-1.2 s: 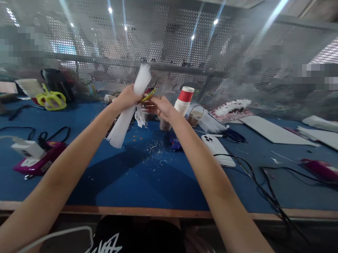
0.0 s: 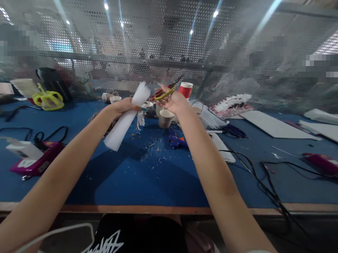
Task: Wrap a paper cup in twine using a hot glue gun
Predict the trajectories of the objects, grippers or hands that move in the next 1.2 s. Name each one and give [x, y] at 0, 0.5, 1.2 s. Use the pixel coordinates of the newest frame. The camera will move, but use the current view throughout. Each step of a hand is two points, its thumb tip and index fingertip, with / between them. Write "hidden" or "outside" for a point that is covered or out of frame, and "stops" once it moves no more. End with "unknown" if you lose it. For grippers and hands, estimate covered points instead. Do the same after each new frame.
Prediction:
white pleated mesh fabric: [128, 117] [122, 104] [142, 91]
red and yellow scissors: [167, 91] [173, 88] hidden
left hand: [142, 110]/[141, 104] [130, 92]/[126, 90] [139, 90]/[138, 84]

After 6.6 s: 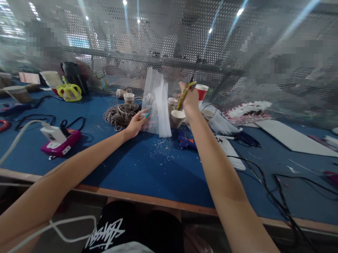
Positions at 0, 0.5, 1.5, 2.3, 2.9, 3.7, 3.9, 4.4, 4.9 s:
white pleated mesh fabric: [156, 104] [153, 107] [157, 112] [146, 114] [148, 118] [146, 120] [143, 119] [148, 120] [148, 120]
red and yellow scissors: [185, 93] [162, 136] [163, 145] [169, 141] [179, 143] [175, 144] stops
left hand: [147, 117]/[148, 109] [146, 118]/[148, 113] [148, 120]/[137, 108] [149, 128]/[147, 122] [155, 130]/[154, 124] [153, 131]/[152, 122] [152, 133]/[153, 124] [153, 132]/[154, 119] [151, 132]/[155, 117]
right hand: [178, 82]/[178, 90] [157, 125]/[155, 139] [157, 130]/[157, 151] [163, 130]/[165, 148] [172, 135]/[174, 150] [170, 130]/[169, 152] [170, 131]/[168, 153] [172, 134]/[167, 156] [172, 137]/[167, 152]

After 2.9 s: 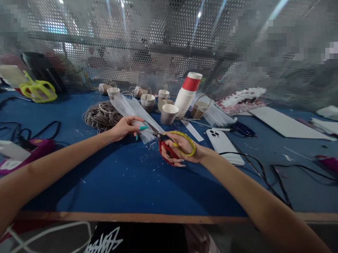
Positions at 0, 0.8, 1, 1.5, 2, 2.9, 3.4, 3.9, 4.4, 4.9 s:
red and yellow scissors: [172, 143] [166, 145] [166, 146] [166, 148] [165, 147] [165, 147] stops
left hand: [144, 128]/[144, 122] [142, 131]/[140, 120] [141, 133]/[142, 122] [141, 132]/[143, 116] [139, 133]/[143, 114] [138, 135]/[144, 111] [137, 135]/[144, 110] [137, 135]/[145, 110] [139, 138]/[147, 113] [139, 138]/[148, 114]
right hand: [163, 134]/[166, 152] [161, 129]/[160, 156] [160, 130]/[160, 156] [162, 136]/[158, 161] [162, 139]/[158, 155] [164, 134]/[164, 154] [160, 134]/[166, 154] [153, 138]/[167, 154] [156, 138]/[163, 154] [153, 140]/[165, 154]

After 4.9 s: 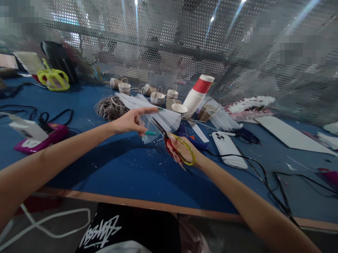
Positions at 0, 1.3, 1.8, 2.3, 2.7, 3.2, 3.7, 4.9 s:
left hand: [150, 132]/[160, 111] [151, 133]/[160, 112] [152, 134]/[159, 113] [153, 136]/[163, 113] [153, 137]/[164, 113] [154, 139]/[164, 114] [153, 140]/[164, 108] [151, 122]/[152, 112]

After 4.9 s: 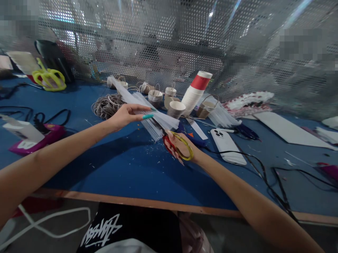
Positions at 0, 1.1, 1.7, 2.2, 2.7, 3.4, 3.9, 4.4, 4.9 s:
white pleated mesh fabric: [145, 110] [148, 113] [149, 113] [151, 113] [152, 114] [153, 116] stops
left hand: [148, 120]/[150, 110] [152, 128]/[156, 110] [151, 129]/[157, 109] [153, 132]/[160, 112] [154, 136]/[163, 108] [153, 136]/[161, 100] [152, 125]/[155, 108] [152, 133]/[161, 109] [153, 135]/[163, 110]
right hand: [161, 131]/[171, 146] [166, 132]/[168, 148] [163, 135]/[172, 147] [165, 135]/[171, 145] [162, 135]/[171, 145] [161, 134]/[169, 145] [161, 133]/[171, 145] [164, 132]/[163, 144] [162, 132]/[168, 146]

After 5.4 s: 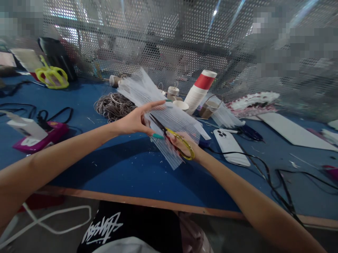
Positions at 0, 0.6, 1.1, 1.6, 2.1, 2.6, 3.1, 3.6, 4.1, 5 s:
white pleated mesh fabric: [160, 116] [163, 115] [158, 116] [153, 116] [151, 115] [151, 111] [152, 114] [156, 115] [155, 115] [157, 118]
left hand: [157, 136]/[168, 102] [158, 141]/[171, 104] [155, 116]/[159, 100] [154, 120]/[154, 109] [149, 117]/[151, 104] [148, 113]/[149, 96] [156, 129]/[161, 109] [157, 132]/[165, 111] [158, 132]/[165, 110] [159, 136]/[168, 101]

